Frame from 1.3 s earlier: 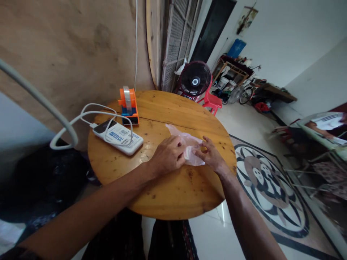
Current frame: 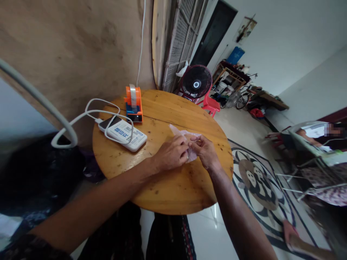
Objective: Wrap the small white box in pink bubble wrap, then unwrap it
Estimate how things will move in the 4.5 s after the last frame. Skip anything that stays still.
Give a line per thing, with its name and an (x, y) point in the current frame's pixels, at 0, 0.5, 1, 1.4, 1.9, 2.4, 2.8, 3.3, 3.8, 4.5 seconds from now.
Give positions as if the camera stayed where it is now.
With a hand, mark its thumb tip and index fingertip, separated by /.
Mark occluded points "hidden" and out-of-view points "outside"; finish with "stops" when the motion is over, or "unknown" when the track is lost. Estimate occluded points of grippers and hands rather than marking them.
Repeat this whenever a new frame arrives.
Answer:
right hand: (188, 143)/(193, 141) (191, 144)/(193, 142) (189, 156)/(191, 139) (192, 151)/(194, 137) (189, 133)/(191, 117) (187, 128)/(187, 129) (193, 130)/(193, 127) (188, 128)/(188, 130) (190, 125)/(191, 130) (191, 127)/(192, 130)

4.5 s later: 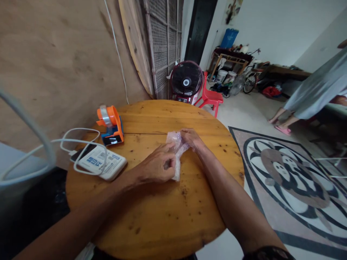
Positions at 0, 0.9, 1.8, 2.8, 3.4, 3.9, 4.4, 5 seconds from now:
right hand: (178, 134)/(180, 137) (175, 130)/(179, 137) (184, 136)/(185, 134) (176, 137)/(180, 144) (182, 140)/(177, 141) (181, 141)/(177, 142) (177, 136)/(178, 142) (180, 137)/(178, 137)

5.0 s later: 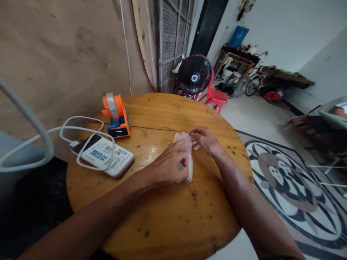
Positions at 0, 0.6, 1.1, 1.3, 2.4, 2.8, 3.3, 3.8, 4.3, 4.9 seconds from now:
right hand: (191, 136)/(189, 135) (190, 142)/(195, 148) (190, 150)/(185, 147) (190, 147)/(188, 144) (185, 147)/(182, 144) (190, 137)/(190, 131) (189, 130)/(190, 135) unknown

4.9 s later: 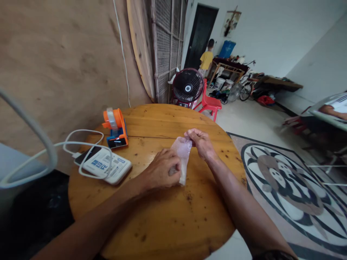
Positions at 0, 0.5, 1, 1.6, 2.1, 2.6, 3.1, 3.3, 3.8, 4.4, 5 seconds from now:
pink bubble wrap: (183, 154) (182, 155) (181, 162) (180, 168) (178, 173) (178, 179) (174, 187) (173, 187) (175, 188) (177, 180) (176, 186)
left hand: (177, 172)/(179, 171) (178, 171)/(178, 172) (177, 171)/(180, 171) (175, 172)/(172, 173) (174, 172)/(172, 171) (170, 177)/(171, 175) (171, 181)/(170, 176) (161, 192)/(164, 167) (169, 188)/(178, 171) (172, 186)/(178, 174) (179, 192)/(180, 176)
right hand: (188, 130)/(186, 137) (187, 131)/(187, 138) (188, 141)/(186, 148) (190, 148)/(187, 154) (186, 157)/(186, 162) (186, 167)/(186, 170) (183, 185)/(179, 187) (184, 185)/(178, 189) (181, 188)/(178, 190) (176, 211)/(167, 208) (185, 215)/(175, 209)

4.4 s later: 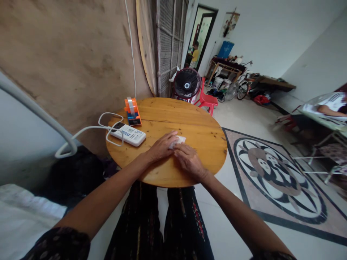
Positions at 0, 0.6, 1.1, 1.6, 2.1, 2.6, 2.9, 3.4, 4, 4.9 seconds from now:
pink bubble wrap: (178, 142) (178, 143) (173, 143) (174, 140) (173, 140) (173, 141) (171, 141) (170, 140) (174, 140) (174, 141)
left hand: (174, 148)/(179, 140) (179, 149)/(180, 141) (176, 137)/(176, 139) (176, 142)/(176, 139) (174, 139)/(174, 139) stops
right hand: (177, 155)/(172, 155) (183, 155)/(177, 153) (181, 136)/(178, 139) (180, 129)/(179, 135) (176, 132)/(177, 140) (174, 135)/(174, 141) (175, 140)/(172, 139) (174, 148)/(174, 136) (176, 148)/(179, 132) (173, 151)/(176, 137)

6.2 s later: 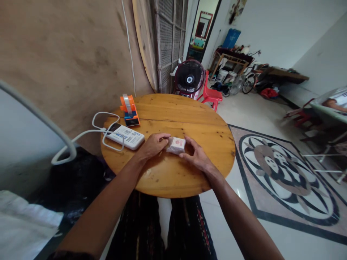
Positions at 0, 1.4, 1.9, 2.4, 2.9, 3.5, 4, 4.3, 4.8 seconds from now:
small white box: (178, 144) (177, 139) stops
right hand: (179, 155)/(183, 136) (179, 146)/(178, 134) (179, 145)/(181, 130) stops

